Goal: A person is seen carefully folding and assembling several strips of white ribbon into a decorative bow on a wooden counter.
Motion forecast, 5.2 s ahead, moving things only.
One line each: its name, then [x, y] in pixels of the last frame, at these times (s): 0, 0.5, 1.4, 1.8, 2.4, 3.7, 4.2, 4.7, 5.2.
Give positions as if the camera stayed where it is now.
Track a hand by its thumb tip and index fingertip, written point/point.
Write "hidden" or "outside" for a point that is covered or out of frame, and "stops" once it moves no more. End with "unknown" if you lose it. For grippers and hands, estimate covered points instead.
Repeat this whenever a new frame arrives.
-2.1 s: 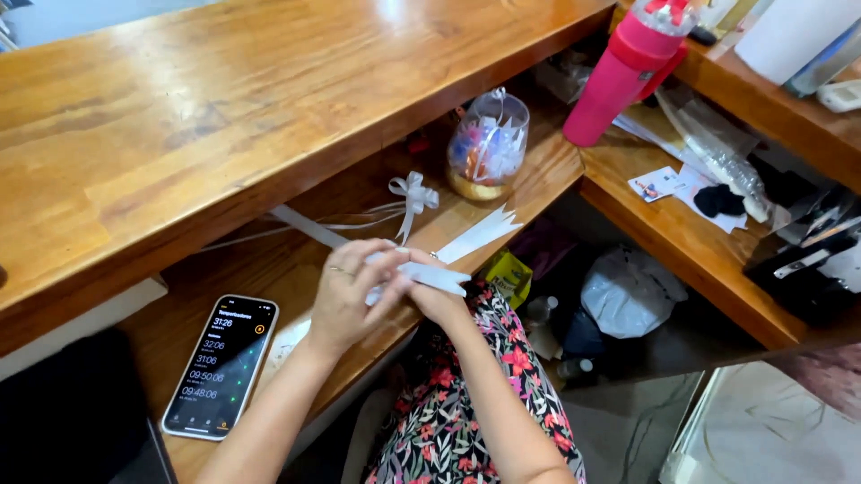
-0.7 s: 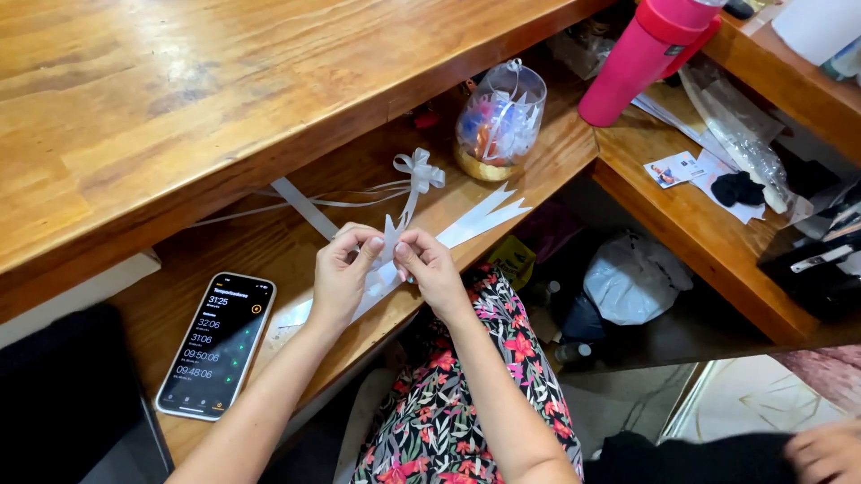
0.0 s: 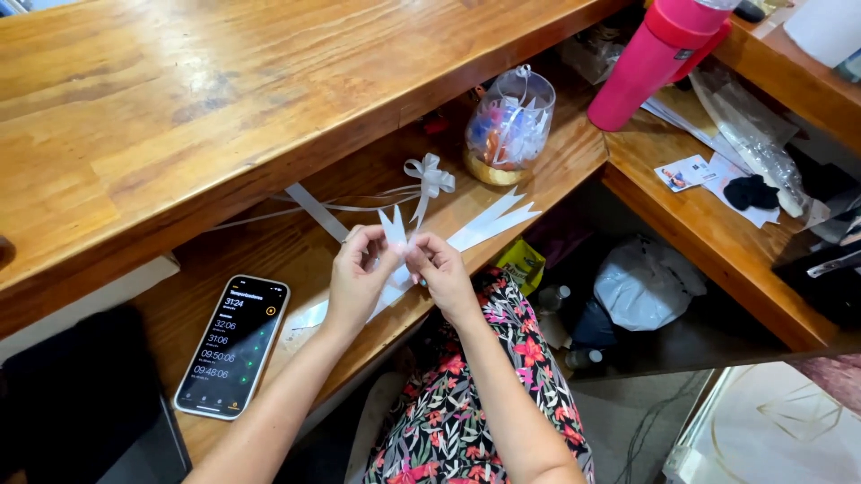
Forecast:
white pull-bow ribbon: [390, 250] [369, 238] [397, 254] [376, 235] [367, 232] [376, 231] [349, 247] [406, 254] [393, 266]
white pull-bow ribbon: [396, 250] [393, 249] [414, 245] [416, 243] [403, 220] [406, 233] [396, 256] [383, 261] [383, 261]
left hand: [399, 242]/[397, 238] [373, 233]/[371, 240] [407, 250]/[404, 246] [364, 232]/[366, 233] [354, 231]/[355, 233] [367, 234]/[368, 237] [334, 247]/[337, 245] [402, 253]/[399, 254] [379, 236]/[387, 244]
right hand: [405, 245]/[402, 252] [418, 252]/[415, 249] [424, 240]/[420, 247] [439, 232]/[435, 240] [495, 215]/[551, 188] [416, 227]/[412, 219] [413, 250]/[417, 245] [421, 233]/[415, 237] [401, 252]/[397, 262]

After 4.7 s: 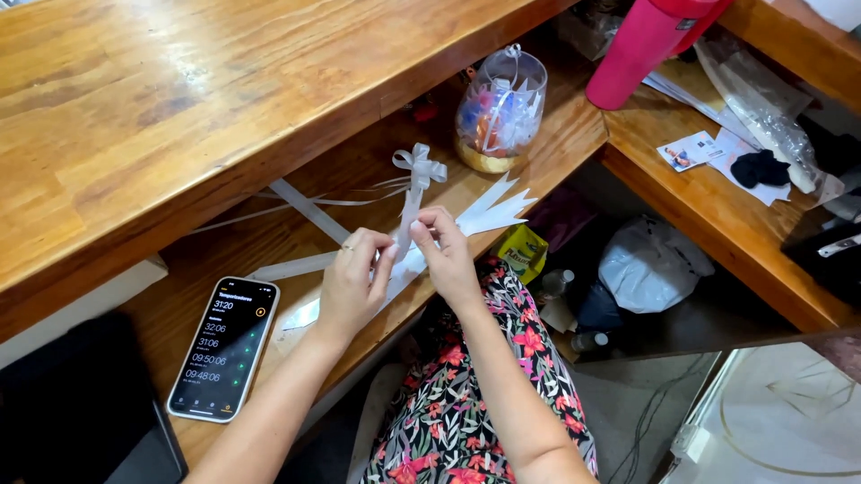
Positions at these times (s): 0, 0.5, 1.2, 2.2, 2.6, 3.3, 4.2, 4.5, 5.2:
white pull-bow ribbon: [397, 247] [385, 260] [381, 255] [391, 254] [389, 259] [384, 260] [391, 259] stops
left hand: [393, 247]/[390, 247] [367, 230]/[377, 237] [364, 224]/[376, 240] [383, 230]/[384, 228] [381, 230]/[385, 231] [379, 227]/[382, 224] [391, 239]/[397, 240] [384, 234]/[392, 240] [392, 237]/[397, 244]
right hand: [412, 226]/[407, 229] [392, 245]/[389, 255] [392, 247]/[394, 260] [400, 244]/[403, 257] stops

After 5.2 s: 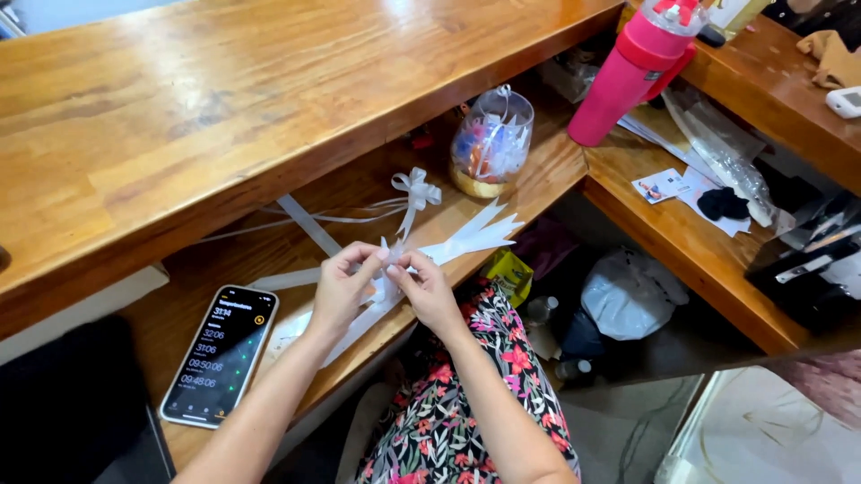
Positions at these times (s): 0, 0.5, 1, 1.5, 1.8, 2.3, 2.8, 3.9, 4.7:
white pull-bow ribbon: [385, 273] [390, 271] [375, 270] [368, 267] [377, 266] [374, 268] [368, 260] [372, 268] [376, 263]
left hand: [389, 256]/[393, 263] [384, 258]/[382, 260] [338, 237]/[340, 239] [333, 241]/[337, 241] [364, 254]/[366, 255] [344, 241]/[347, 244] [350, 247]/[353, 246] [349, 244]/[351, 245] [363, 250]/[356, 229]
right hand: [390, 267]/[392, 274] [416, 256]/[405, 253] [396, 282]/[392, 260] [383, 289]/[384, 258] [384, 268]/[385, 246] [405, 264]/[389, 269] [379, 265]/[382, 239] [388, 275]/[395, 268] [382, 267]/[384, 260]

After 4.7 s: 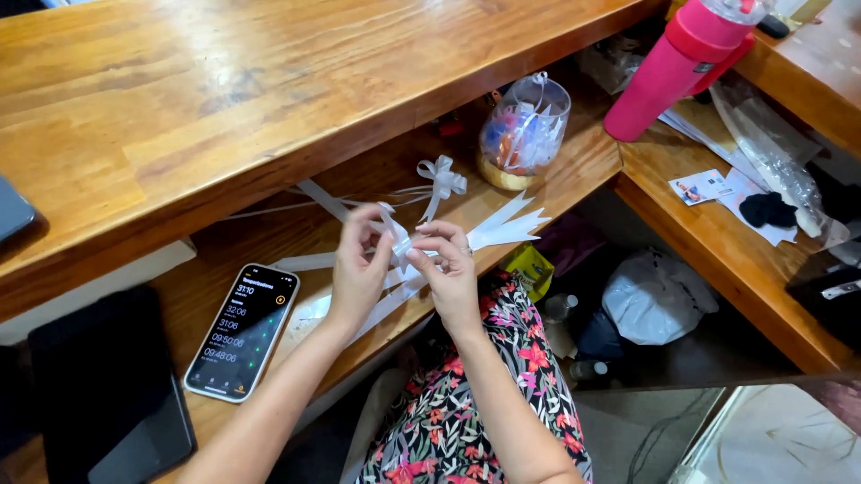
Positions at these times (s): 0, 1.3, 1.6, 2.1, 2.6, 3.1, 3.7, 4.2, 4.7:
white pull-bow ribbon: [400, 247] [421, 247] [422, 250] [423, 251] [406, 249] [421, 238] [421, 240] [399, 227] [403, 226]
left hand: [387, 233]/[381, 211] [415, 248]/[416, 248] [418, 250]/[416, 248] [432, 262]/[428, 242] [371, 216]/[369, 224] [420, 254]/[418, 237] [399, 238]/[402, 238] stops
right hand: [406, 251]/[408, 244] [417, 246]/[426, 243] [420, 246]/[429, 240] [419, 248]/[422, 248] [400, 261]/[402, 260] [417, 243]/[419, 242] [415, 270]/[412, 282] [397, 263]/[401, 250] [404, 246]/[391, 234]

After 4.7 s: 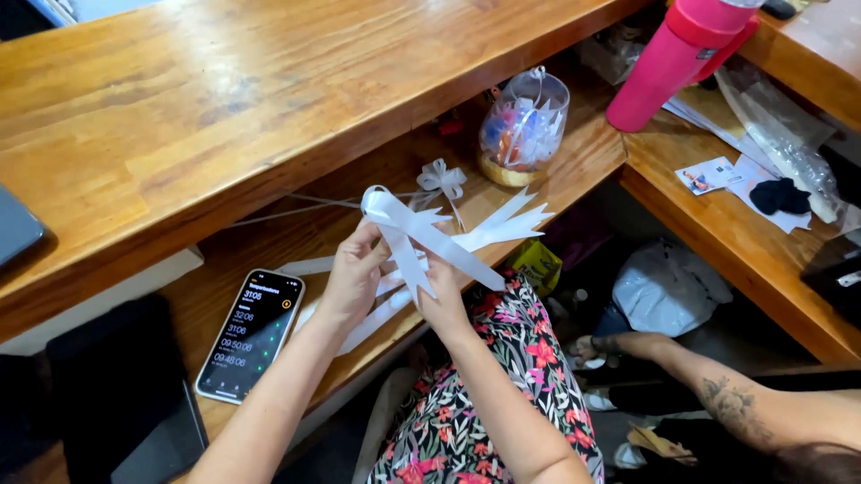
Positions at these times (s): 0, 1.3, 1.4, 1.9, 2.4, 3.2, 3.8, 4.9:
white pull-bow ribbon: [400, 226] [403, 242] [400, 247] [402, 257] [402, 256] [368, 238] [433, 247] [446, 224]
left hand: [395, 236]/[401, 234] [410, 256]/[408, 223] [412, 259]/[406, 221] [415, 272]/[420, 242] [413, 269]/[416, 237] [389, 258]/[395, 250] [406, 256]/[410, 250] [407, 267]/[422, 261]
right hand: [401, 246]/[389, 235] [476, 265]/[480, 268] [487, 260]/[491, 263] [410, 282]/[414, 249] [414, 267]/[414, 269] [451, 250]/[443, 228] [423, 260]/[429, 212] [502, 219]/[511, 201]

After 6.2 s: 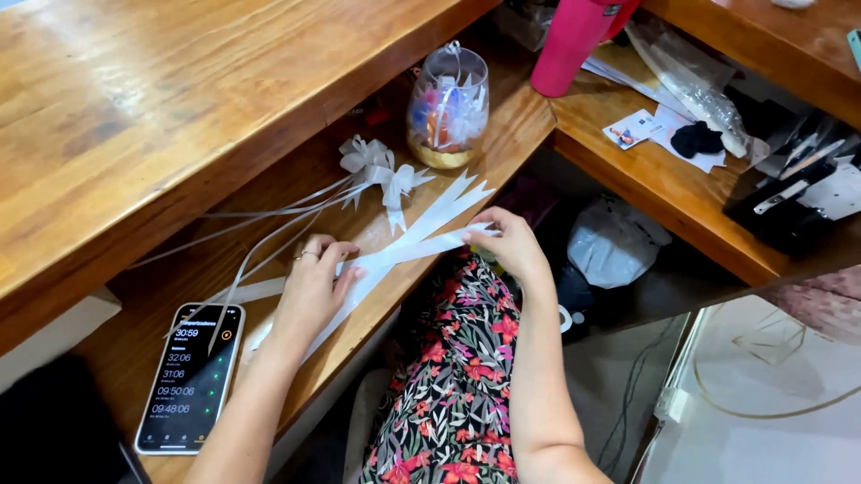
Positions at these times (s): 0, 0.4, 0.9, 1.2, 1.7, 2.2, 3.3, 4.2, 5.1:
white pull-bow ribbon: [370, 262] [380, 256] [353, 263] [347, 262] [347, 272] [348, 274] [348, 271] [352, 266] [356, 268]
left hand: [357, 268]/[355, 249] [374, 266]/[376, 249] [351, 247]/[354, 244] [347, 244]/[349, 229] [355, 246]/[359, 244] [349, 243]/[360, 248] [346, 241]/[358, 255] [337, 238]/[333, 233] [352, 249]/[356, 244]
right hand: [461, 237]/[468, 223] [375, 256]/[386, 242] [363, 255]/[376, 259] [360, 257]/[374, 266] [366, 253]/[366, 261] [366, 253]/[366, 267] [357, 258]/[361, 270] [363, 257]/[368, 270] [367, 256]/[370, 269]

